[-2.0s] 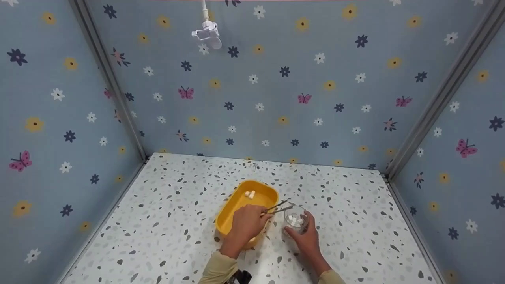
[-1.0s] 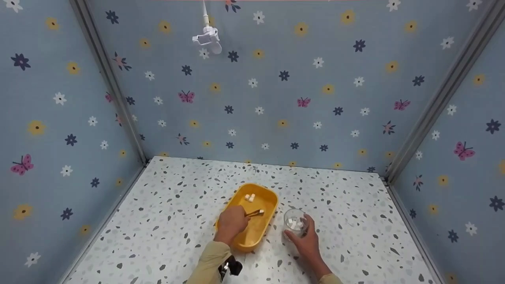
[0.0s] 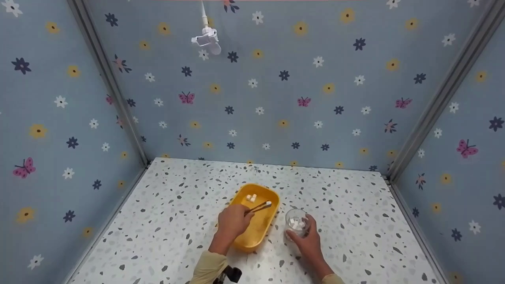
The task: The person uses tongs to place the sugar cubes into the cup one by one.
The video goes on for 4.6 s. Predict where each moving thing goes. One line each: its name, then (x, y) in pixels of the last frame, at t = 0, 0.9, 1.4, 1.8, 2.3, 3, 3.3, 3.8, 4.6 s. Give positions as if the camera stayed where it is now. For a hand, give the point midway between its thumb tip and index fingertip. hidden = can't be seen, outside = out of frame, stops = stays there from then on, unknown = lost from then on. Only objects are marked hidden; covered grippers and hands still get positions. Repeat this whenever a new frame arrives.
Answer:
metal tongs: (258, 207) (285, 215) (266, 208) (250, 204) (247, 204) (251, 209) (257, 211) (276, 213) (274, 212)
white sugar cube: (252, 200) (252, 200) (252, 200) (252, 200) (252, 200) (260, 205) (269, 207) (291, 210) hidden
left hand: (247, 210) (271, 219) (255, 211) (241, 208) (237, 209) (241, 211) (246, 214) (262, 217) (262, 216)

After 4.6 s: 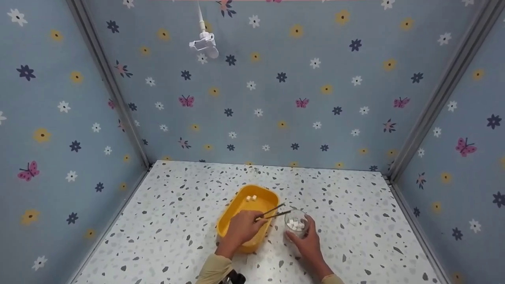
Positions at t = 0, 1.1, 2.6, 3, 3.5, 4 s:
metal tongs: (273, 212) (249, 201) (263, 204) (275, 213) (286, 219) (266, 212)
white sugar cube: (254, 197) (254, 197) (274, 197) (289, 206) hidden hidden
left hand: (261, 216) (241, 204) (252, 210) (266, 218) (273, 224) (256, 218)

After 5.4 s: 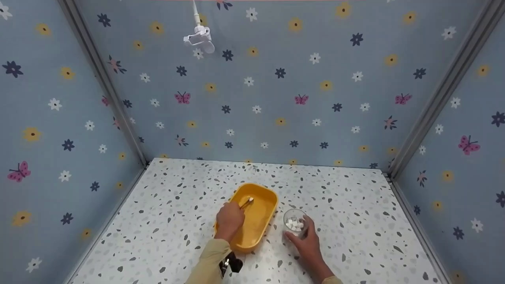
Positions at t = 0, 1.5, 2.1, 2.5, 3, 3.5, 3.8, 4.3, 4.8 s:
metal tongs: (245, 205) (271, 213) (270, 235) (275, 233) (277, 235) (270, 234) (270, 230) (281, 223) (285, 217)
white sugar cube: (251, 199) (283, 206) hidden hidden hidden (275, 226) (279, 221) (293, 215) hidden
left hand: (235, 208) (259, 219) (260, 241) (265, 243) (265, 243) (259, 244) (257, 238) (268, 228) (271, 224)

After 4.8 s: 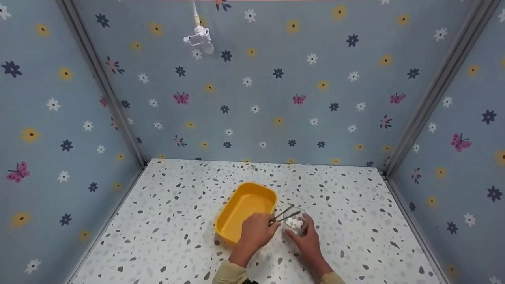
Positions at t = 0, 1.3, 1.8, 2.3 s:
metal tongs: (285, 215) (200, 215) (201, 220) (201, 221)
left hand: (271, 221) (193, 225) (194, 231) (196, 234)

